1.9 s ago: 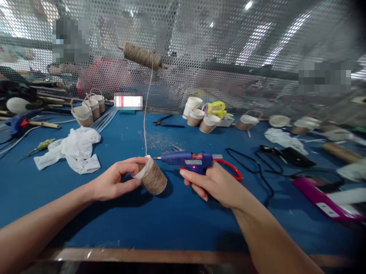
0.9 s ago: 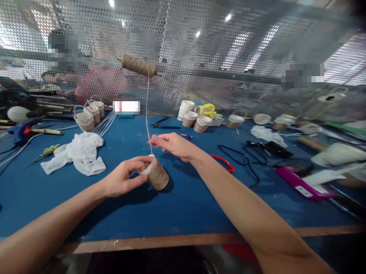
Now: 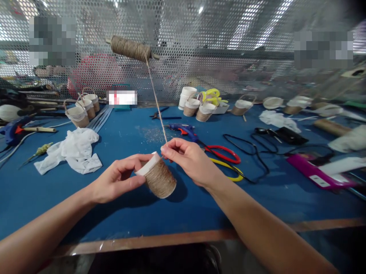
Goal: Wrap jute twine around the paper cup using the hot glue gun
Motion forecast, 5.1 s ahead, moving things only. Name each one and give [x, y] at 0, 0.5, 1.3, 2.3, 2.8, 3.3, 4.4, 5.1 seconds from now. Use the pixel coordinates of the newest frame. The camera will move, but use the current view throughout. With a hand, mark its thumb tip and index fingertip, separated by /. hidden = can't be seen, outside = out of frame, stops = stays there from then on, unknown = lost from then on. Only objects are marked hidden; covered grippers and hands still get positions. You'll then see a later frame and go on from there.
twine-wrapped paper cup: [159, 177] [159, 177] [156, 172] [149, 177] [155, 176] [155, 177] [160, 177] [158, 175]
blue hot glue gun: [185, 132] [185, 132] [185, 132] [185, 132] [185, 132] [185, 132] [185, 132] [184, 121]
jute twine strand: [159, 111] [158, 112] [154, 113] [142, 117] [142, 114] [139, 110] [140, 113] [140, 113]
spool of jute twine: [131, 49] [131, 49] [131, 49] [131, 49] [131, 49] [127, 41] [129, 51] [129, 51]
left hand: [146, 178]/[141, 184] [145, 180]/[142, 185] [151, 182]/[153, 173] [151, 169]/[148, 178] [149, 172]/[144, 177] [148, 173]/[143, 178] [151, 176]/[144, 185] [150, 176]/[145, 185]
right hand: [161, 148]/[165, 154] [158, 149]/[162, 156] [158, 150]/[161, 156] [149, 162]/[151, 167] [147, 128]/[148, 139] [150, 127]/[139, 129] [162, 145]/[159, 153] [183, 130]/[183, 127]

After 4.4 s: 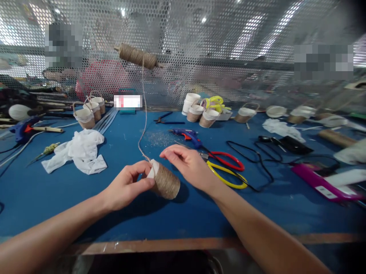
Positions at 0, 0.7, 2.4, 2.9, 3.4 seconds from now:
twine-wrapped paper cup: [165, 181] [163, 179] [160, 175] stops
blue hot glue gun: [190, 137] [188, 127] [202, 176] [205, 171] [205, 168]
left hand: [156, 180]/[149, 189] [156, 180]/[150, 188] [154, 173]/[153, 181] [155, 176]/[148, 185] [155, 176]/[148, 185]
right hand: [167, 149]/[163, 157] [187, 135]/[187, 132] [194, 182]/[194, 190] [201, 182]/[195, 191] [192, 179]/[200, 184]

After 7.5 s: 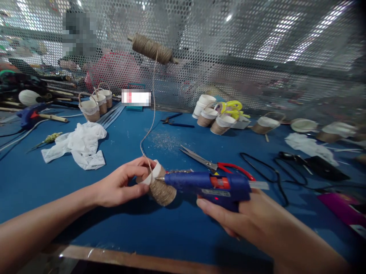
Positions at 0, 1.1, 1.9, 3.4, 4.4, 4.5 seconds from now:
twine-wrapped paper cup: [160, 186] [160, 187] [160, 195] [160, 197] [165, 184] [163, 186]
blue hot glue gun: hidden [205, 134] [198, 141] stops
jute twine strand: [154, 116] [154, 116] [148, 115] [161, 121] [157, 118] [158, 118]
left hand: [153, 186]/[147, 193] [152, 187]/[140, 194] [152, 192]/[143, 200] [147, 189]/[139, 197] [151, 194]/[155, 177] [153, 192]/[155, 176]

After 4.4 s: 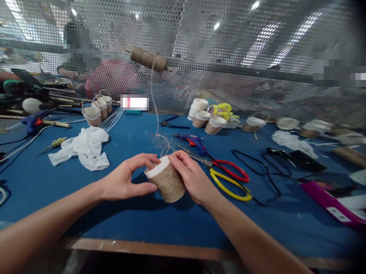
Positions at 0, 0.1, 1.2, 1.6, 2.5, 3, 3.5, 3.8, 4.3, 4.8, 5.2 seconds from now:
twine-wrapped paper cup: [167, 180] [165, 181] [162, 176] [164, 176] [161, 169] [161, 175] [165, 169] [165, 175] [160, 171] stops
blue hot glue gun: [193, 142] [193, 142] [193, 142] [193, 142] [204, 136] [198, 164] [210, 151] [209, 162] [205, 176] [203, 178] [200, 181]
jute twine strand: [157, 122] [159, 122] [155, 113] [154, 116] stops
left hand: [155, 188]/[158, 174] [156, 187]/[158, 173] [159, 174]/[155, 179] [157, 172]/[151, 177] [152, 166]/[148, 171] [154, 172]/[150, 177] [154, 163]/[148, 168] [154, 171]/[151, 178] [152, 169]/[149, 177] stops
right hand: [169, 156]/[170, 163] [167, 157]/[168, 163] [159, 169]/[160, 170] [178, 151]/[175, 150] [193, 142]/[195, 147] [187, 172]/[191, 175] [193, 156]/[191, 161] [191, 171]/[192, 175] [189, 184]/[190, 193] [188, 182]/[188, 186] [187, 183]/[189, 190]

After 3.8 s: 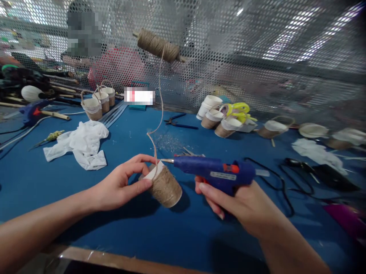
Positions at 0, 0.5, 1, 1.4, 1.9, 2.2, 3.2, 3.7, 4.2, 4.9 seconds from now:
twine-wrapped paper cup: [165, 185] [159, 178] stops
blue hot glue gun: [218, 174] [212, 189] [210, 192] [206, 195] [209, 195] [210, 192] [214, 184] [213, 183] [214, 184] [208, 196]
left hand: [152, 179]/[148, 186] [151, 175]/[146, 183] [152, 175]/[150, 183] [152, 174]/[150, 182] [152, 175]/[151, 181] [151, 176]/[152, 181] [151, 177]/[160, 176] [150, 178]/[155, 181] [151, 179]/[156, 180] [151, 177]/[152, 182]
right hand: [196, 183]/[197, 187] [192, 198]/[192, 207] [191, 196]/[191, 200] [190, 197]/[192, 206] [192, 193]/[192, 206] [198, 189]/[193, 202] [202, 191]/[195, 201] [211, 193]/[191, 199] [202, 193]/[194, 203] [197, 197]/[192, 207]

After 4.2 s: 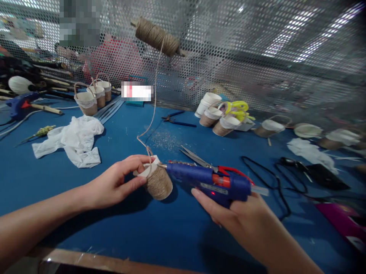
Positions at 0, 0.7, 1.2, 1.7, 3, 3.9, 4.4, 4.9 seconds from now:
blue hot glue gun: [213, 183] [206, 196] [210, 179] hidden [212, 182] [200, 135] [197, 144] [197, 144]
jute twine strand: [155, 108] [155, 108] [155, 108] [155, 108] [155, 108] [155, 108] [152, 109] [150, 113]
left hand: [147, 178]/[152, 179] [147, 176]/[148, 181] [146, 178]/[146, 183] [146, 179]/[154, 176] [146, 177]/[145, 183] [145, 177]/[140, 182] [148, 182]/[144, 187] [147, 178]/[143, 185]
right hand: [200, 193]/[191, 203] [194, 197]/[189, 208] [207, 191]/[185, 192] unknown

